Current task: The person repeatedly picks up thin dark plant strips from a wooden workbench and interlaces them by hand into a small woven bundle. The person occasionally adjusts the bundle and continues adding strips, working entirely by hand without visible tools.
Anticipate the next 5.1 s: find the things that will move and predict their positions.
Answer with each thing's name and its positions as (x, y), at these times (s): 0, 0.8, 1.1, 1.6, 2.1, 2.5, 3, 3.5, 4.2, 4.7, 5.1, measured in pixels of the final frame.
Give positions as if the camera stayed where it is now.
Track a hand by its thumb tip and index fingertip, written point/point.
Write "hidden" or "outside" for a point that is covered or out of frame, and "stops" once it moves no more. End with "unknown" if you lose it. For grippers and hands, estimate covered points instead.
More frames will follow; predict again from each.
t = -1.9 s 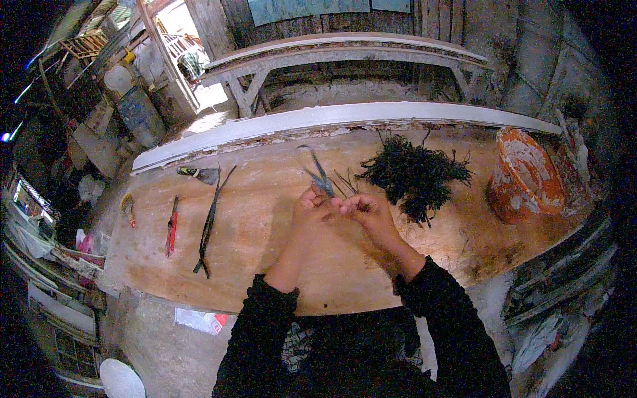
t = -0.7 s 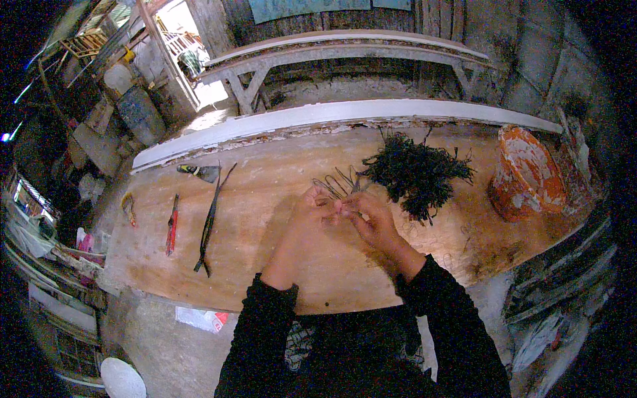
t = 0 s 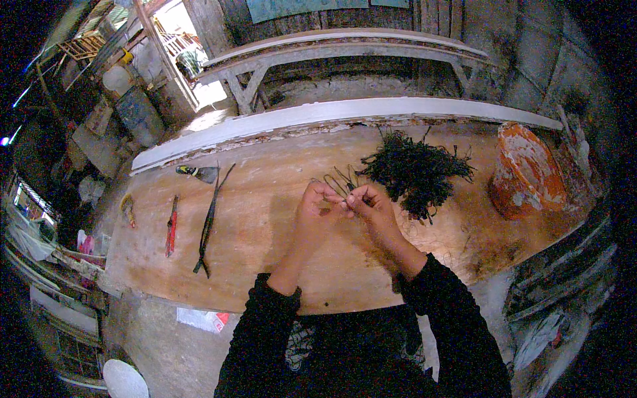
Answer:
thin dark plant strip, folded and twisted: (346, 198) (346, 198) (346, 199) (344, 202) (346, 200) (346, 204) (340, 201) (341, 197) (351, 195) (337, 186) (330, 196)
left hand: (344, 204)/(331, 193) (343, 202)/(328, 183) (342, 202)/(325, 182) (340, 200)/(334, 192) (343, 205)/(342, 199) (341, 205)/(341, 199) (333, 196)/(332, 197) (332, 195)/(330, 184) (335, 198)/(335, 191) (315, 192)/(313, 186) (317, 192)/(314, 193)
right hand: (349, 199)/(352, 201) (351, 204)/(352, 197) (349, 203)/(353, 200) (351, 204)/(347, 200) (352, 203)/(351, 201) (350, 204)/(347, 198) (347, 206)/(356, 202) (360, 192)/(360, 186) (350, 200)/(352, 182) (362, 191)/(359, 181) (351, 209)/(349, 201)

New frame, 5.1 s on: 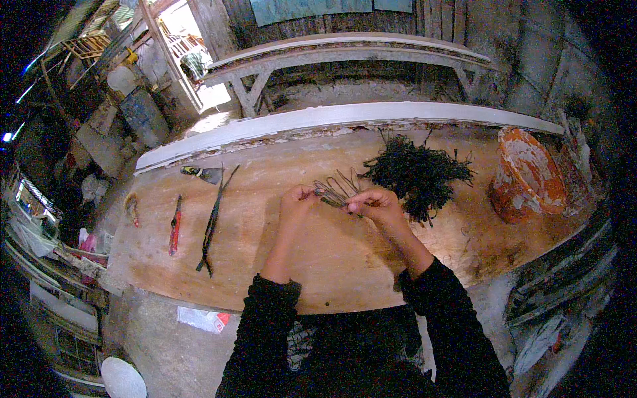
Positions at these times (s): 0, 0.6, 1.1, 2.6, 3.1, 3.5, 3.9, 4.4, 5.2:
thin dark plant strip, folded and twisted: (332, 198) (342, 190) (317, 206) (365, 198) (322, 204) (336, 198) (368, 203) (329, 195) (346, 194)
left hand: (319, 194)/(317, 195) (327, 198)/(324, 199) (309, 191)/(310, 190) (346, 215)/(342, 211) (311, 190)/(310, 186) (331, 205)/(331, 200) (354, 228)/(353, 222) (311, 190)/(308, 189) (335, 204)/(333, 200)
right hand: (352, 210)/(351, 202) (365, 191)/(365, 185) (337, 234)/(329, 232) (373, 186)/(373, 181) (340, 226)/(340, 225) (350, 211)/(356, 206) (371, 184)/(374, 181) (349, 210)/(350, 207) (357, 202)/(365, 200)

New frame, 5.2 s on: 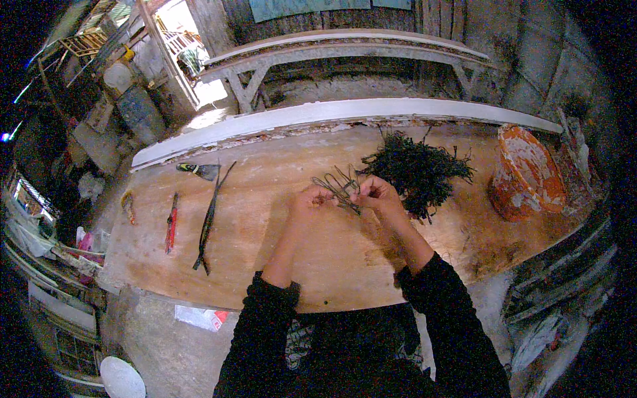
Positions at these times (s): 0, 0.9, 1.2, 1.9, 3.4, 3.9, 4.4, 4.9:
thin dark plant strip, folded and twisted: (344, 191) (321, 200) (327, 209) (366, 201) (357, 198) (367, 199) (319, 206) (330, 208)
left hand: (332, 201)/(331, 198) (308, 184)/(306, 182) (317, 191)/(317, 190) (357, 223)/(354, 221) (346, 214)/(346, 212) (362, 216)/(358, 216) (311, 186)/(309, 187) (321, 192)/(320, 189)
right hand: (356, 199)/(364, 197) (341, 221)/(341, 219) (341, 230)/(339, 228) (377, 185)/(374, 175) (366, 188)/(371, 188) (375, 180)/(376, 176) (335, 227)/(332, 226) (338, 228)/(338, 225)

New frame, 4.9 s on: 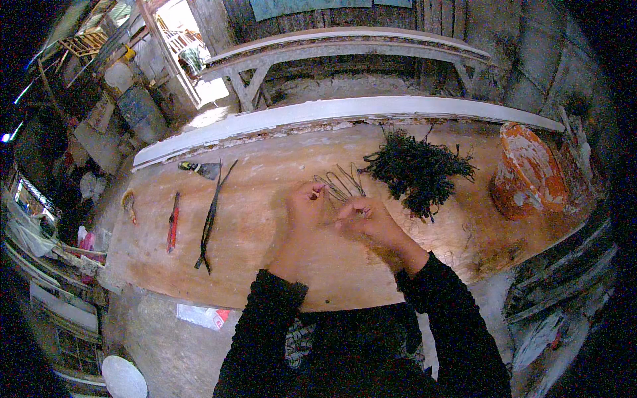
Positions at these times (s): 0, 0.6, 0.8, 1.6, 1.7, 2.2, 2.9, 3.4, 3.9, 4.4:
thin dark plant strip, folded and twisted: (331, 206) (366, 200) (368, 201) (321, 207) (325, 206) (370, 197) (328, 192) (314, 202) (354, 184) (351, 184)
long wide dark plant strip: (212, 214) (212, 214) (212, 214) (212, 214) (212, 214) (212, 214) (212, 214) (212, 214) (211, 210) (212, 200)
left hand: (323, 190)/(322, 187) (370, 228)/(369, 226) (366, 221)/(361, 220) (314, 184)/(313, 183) (316, 186)/(316, 183) (365, 223)/(365, 223) (303, 180)/(305, 183) (294, 182)/(295, 183) (218, 210)/(208, 203) (213, 199)/(212, 198)
right hand: (340, 226)/(340, 223) (368, 184)/(366, 181) (370, 182)/(370, 180) (333, 238)/(329, 232) (334, 233)/(333, 230) (373, 179)/(376, 181) (349, 207)/(352, 205) (335, 219)/(339, 219) (355, 193)/(361, 187) (356, 195)/(358, 190)

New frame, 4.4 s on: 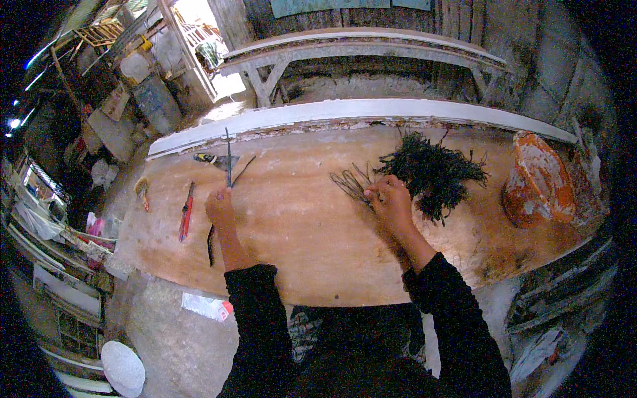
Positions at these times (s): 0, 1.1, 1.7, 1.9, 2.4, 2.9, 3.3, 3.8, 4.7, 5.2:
long wide dark plant strip: (228, 191) (359, 202) stops
left hand: (229, 191)/(227, 190) (354, 209)/(353, 195) (349, 200)/(352, 195) (354, 205)/(355, 193) (347, 203)/(349, 189) (349, 199)/(350, 191) (355, 203)/(354, 193) (352, 202)/(352, 193) (354, 206)/(353, 198) (350, 202)/(348, 206)
right hand: (370, 194)/(373, 189) (361, 204)/(359, 203) (359, 202)/(360, 198) (358, 205)/(360, 202) (361, 200)/(364, 200) (357, 209)/(358, 201) (359, 206)/(363, 204) stops

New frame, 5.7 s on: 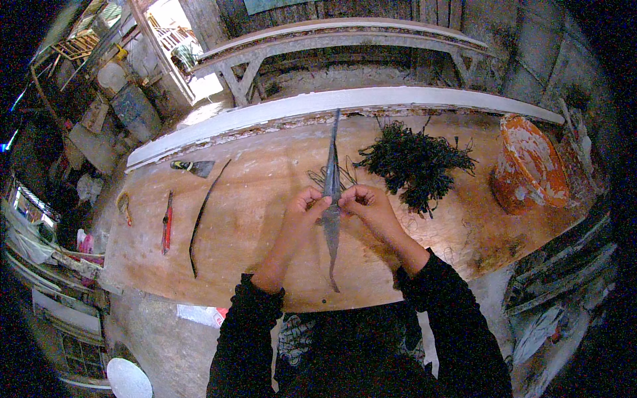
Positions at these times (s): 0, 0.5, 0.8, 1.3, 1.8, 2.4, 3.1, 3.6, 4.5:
long wide dark plant strip: (332, 201) (334, 203) (335, 204) (331, 198) (200, 193) (293, 186) (333, 203) (335, 203) (246, 187)
left hand: (329, 200)/(327, 202) (336, 207)/(336, 206) (338, 208)/(339, 206) (329, 202)/(332, 201) (183, 191)/(190, 180) (293, 184)/(296, 183) (332, 206)/(332, 199) (337, 208)/(337, 205) (238, 182)/(244, 174)
right hand: (342, 203)/(342, 204) (343, 207)/(346, 207) (344, 210)/(350, 208) (340, 208)/(349, 209) (336, 224)/(346, 221) (339, 208)/(342, 208) (340, 207)/(340, 207) (343, 206)/(345, 206) (336, 220)/(345, 219)

